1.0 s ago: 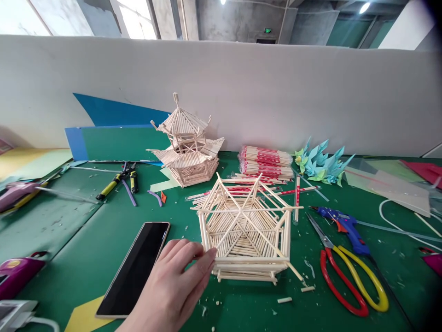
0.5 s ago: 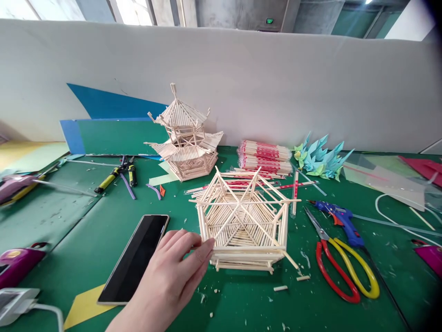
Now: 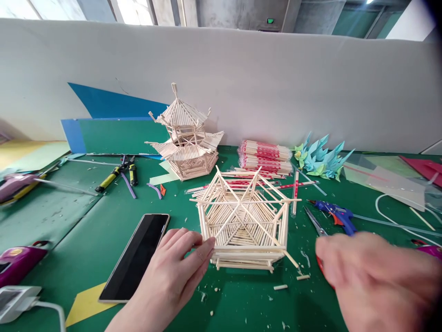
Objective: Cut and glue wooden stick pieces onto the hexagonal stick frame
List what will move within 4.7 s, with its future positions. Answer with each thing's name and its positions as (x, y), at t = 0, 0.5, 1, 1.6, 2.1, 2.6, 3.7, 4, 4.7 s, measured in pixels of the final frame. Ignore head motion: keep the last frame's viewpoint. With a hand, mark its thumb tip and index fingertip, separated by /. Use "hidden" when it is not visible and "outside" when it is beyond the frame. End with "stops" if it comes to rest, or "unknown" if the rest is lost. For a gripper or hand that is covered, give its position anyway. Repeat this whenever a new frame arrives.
right hand: (327, 287)/(315, 259) (284, 257)/(279, 244) (283, 255)/(278, 250) (281, 255)/(277, 250) (283, 256)/(278, 251) (283, 255)/(279, 251) (248, 246)/(249, 259) (250, 245)/(248, 256) (250, 246)/(245, 256)

